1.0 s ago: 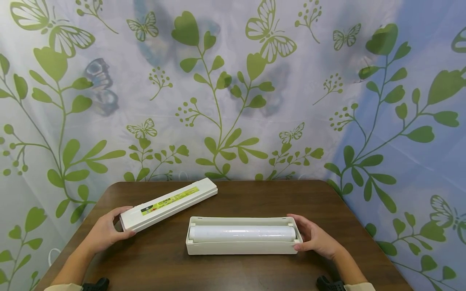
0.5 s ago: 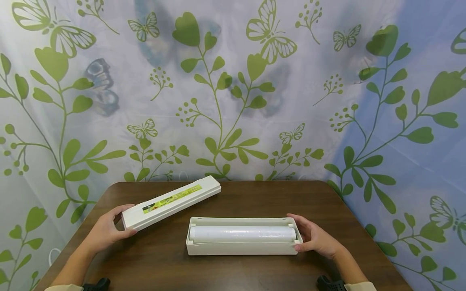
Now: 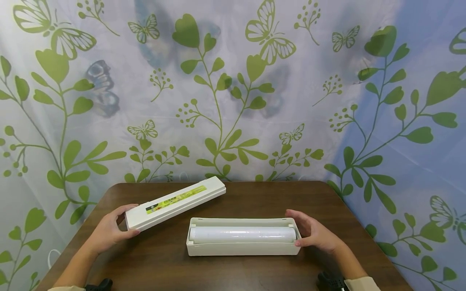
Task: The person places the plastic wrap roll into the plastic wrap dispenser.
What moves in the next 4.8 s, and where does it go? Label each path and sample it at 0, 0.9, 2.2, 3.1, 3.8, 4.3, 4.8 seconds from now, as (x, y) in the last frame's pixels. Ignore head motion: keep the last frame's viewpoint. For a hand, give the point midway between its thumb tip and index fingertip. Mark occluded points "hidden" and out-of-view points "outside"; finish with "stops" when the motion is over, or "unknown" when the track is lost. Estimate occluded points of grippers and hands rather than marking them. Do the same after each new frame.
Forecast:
white dispenser lid with green label: (175, 202) (183, 201) (204, 209) (213, 216) (216, 219) (219, 220) (225, 219)
left hand: (142, 220) (146, 218) (161, 224) (167, 226) (170, 227) (174, 226) (180, 223)
right hand: (295, 227) (287, 210) (272, 205) (267, 208) (268, 214) (271, 215) (276, 216)

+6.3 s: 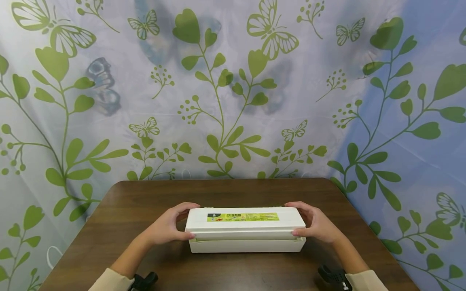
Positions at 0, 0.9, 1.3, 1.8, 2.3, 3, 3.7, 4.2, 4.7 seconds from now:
right hand: (293, 219) (296, 221) (295, 222) (296, 223) (296, 224) (297, 224) (297, 226) stops

